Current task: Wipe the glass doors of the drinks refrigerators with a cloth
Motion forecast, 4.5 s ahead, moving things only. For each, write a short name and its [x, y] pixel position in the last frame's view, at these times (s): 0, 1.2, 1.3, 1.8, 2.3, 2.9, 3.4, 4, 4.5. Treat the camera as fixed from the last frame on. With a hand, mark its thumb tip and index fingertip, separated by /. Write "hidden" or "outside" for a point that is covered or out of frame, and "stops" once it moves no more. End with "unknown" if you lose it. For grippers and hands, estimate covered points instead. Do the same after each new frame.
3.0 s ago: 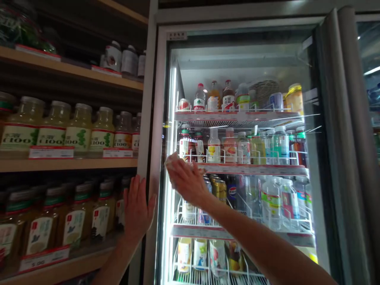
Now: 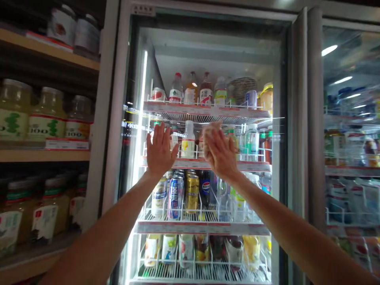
crumpled beige cleaning cloth: [215, 136] [207, 133] [178, 130] [187, 130] [155, 132] [195, 152] [132, 148] [234, 161] [253, 151]
left hand: [178, 144]/[169, 128] [203, 147]/[203, 132] [179, 141]/[181, 127] [196, 144]/[195, 131] [178, 148]/[176, 130] [188, 163]/[191, 147] [158, 165]/[151, 148] [222, 166]/[233, 150] [251, 176]/[260, 160]
right hand: [217, 148]/[215, 134] [245, 159]/[246, 145] [247, 161]/[250, 146] [250, 162]/[253, 147] [250, 162]/[253, 147] [250, 162]/[253, 148] [251, 163]/[252, 149] [260, 172]/[263, 155] [286, 177]/[291, 161]

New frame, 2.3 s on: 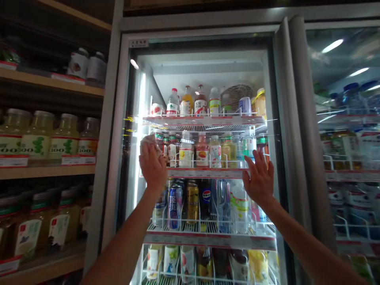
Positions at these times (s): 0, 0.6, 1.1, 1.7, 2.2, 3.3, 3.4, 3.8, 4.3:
crumpled beige cleaning cloth: [149, 146] [188, 162] [130, 161] [226, 171] [247, 159] [187, 172] [198, 190] [184, 194] [170, 188]
left hand: [172, 159]/[168, 143] [181, 173]/[183, 158] [154, 175]/[147, 160] [215, 175]/[224, 159] [246, 185]/[255, 169] [195, 203]/[201, 187] [193, 214]/[201, 199] [177, 212]/[183, 197] [162, 201]/[160, 185]
right hand: [245, 170]/[246, 155] [245, 171]/[246, 156] [245, 172]/[246, 158] [254, 181]/[255, 164] [282, 187]/[284, 169] [241, 195]/[239, 179] [234, 196]/[230, 179] [219, 202]/[212, 186] [211, 201]/[205, 187]

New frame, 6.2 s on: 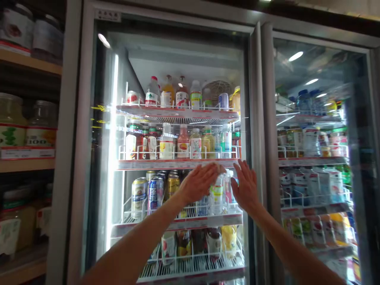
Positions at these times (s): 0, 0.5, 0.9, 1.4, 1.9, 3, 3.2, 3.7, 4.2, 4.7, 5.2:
crumpled beige cleaning cloth: [216, 170] [199, 139] [219, 144] [207, 145] [104, 132] [164, 109] [194, 124] [200, 123] [236, 123] [200, 138] [202, 165]
left hand: [207, 178]/[215, 164] [207, 166]/[211, 150] [222, 165]/[227, 151] [194, 154]/[197, 139] [135, 148]/[125, 133] [175, 128]/[173, 114] [190, 135]/[195, 122] [202, 147]/[199, 128] [161, 158]/[151, 140] [157, 165]/[146, 148] [161, 182]/[152, 166]
right hand: [232, 178]/[233, 163] [239, 177]/[239, 162] [242, 175]/[243, 160] [226, 168]/[227, 152] [202, 164]/[201, 149] [219, 152]/[217, 138] [224, 152]/[222, 138] [198, 136]/[197, 125] [220, 133]/[224, 122] [198, 153]/[196, 138] [203, 181]/[198, 169]

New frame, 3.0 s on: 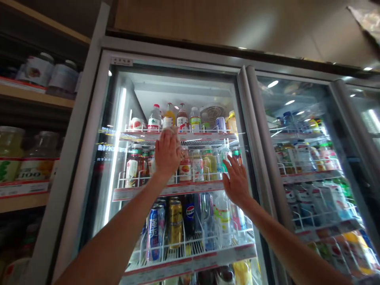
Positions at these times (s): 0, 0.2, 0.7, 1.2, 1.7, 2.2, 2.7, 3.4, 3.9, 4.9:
crumpled beige cleaning cloth: [171, 135] [199, 148] [206, 147] [238, 145] [206, 160] [210, 189] [244, 192] [232, 201] [224, 197] [222, 202]
left hand: [182, 152]/[178, 139] [196, 158]/[200, 146] [209, 170]/[205, 151] [168, 184]/[159, 166] [164, 192]/[154, 174] [167, 211]/[160, 194] [168, 212]/[161, 194] [167, 214]/[161, 198] [168, 214]/[162, 198] [150, 238]/[143, 220]
right hand: [226, 174]/[222, 160] [231, 174]/[227, 160] [205, 160]/[202, 149] [225, 155]/[227, 144] [204, 176]/[202, 161] [212, 206]/[207, 194] [229, 208]/[230, 193] [222, 219]/[218, 205] [216, 217]/[214, 203] [209, 227]/[206, 212]

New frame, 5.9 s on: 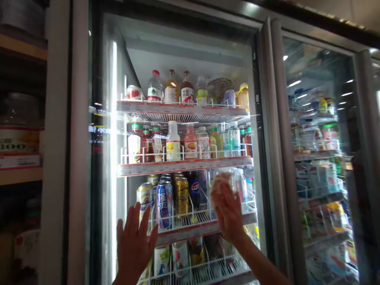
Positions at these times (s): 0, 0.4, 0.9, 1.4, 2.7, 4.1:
crumpled beige cleaning cloth: [221, 186] [226, 180] [233, 172] [205, 187] [128, 186] [254, 146]
left hand: [153, 224]/[149, 210] [151, 226]/[147, 211] [152, 225]/[148, 210] [153, 225]/[149, 211] [92, 259]/[74, 238] [153, 185]/[144, 168]

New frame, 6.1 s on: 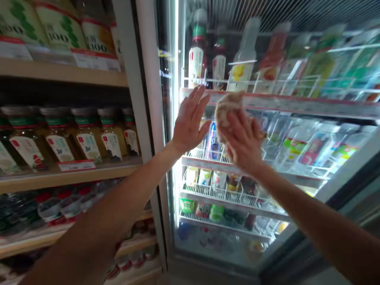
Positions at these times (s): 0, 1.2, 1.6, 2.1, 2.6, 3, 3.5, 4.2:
crumpled beige cleaning cloth: [230, 111] [297, 64] [288, 42] [312, 29] [325, 51] [322, 54] [297, 53] [287, 71]
left hand: [216, 125]/[216, 96] [283, 88]/[310, 39] [284, 63]/[305, 11] [300, 66]/[337, 15] [291, 71]/[342, 38] [291, 72]/[324, 36] [288, 76]/[315, 45] [268, 80]/[297, 47]
right hand: [228, 139]/[221, 123] [342, 124]/outside outside outside outside outside outside outside

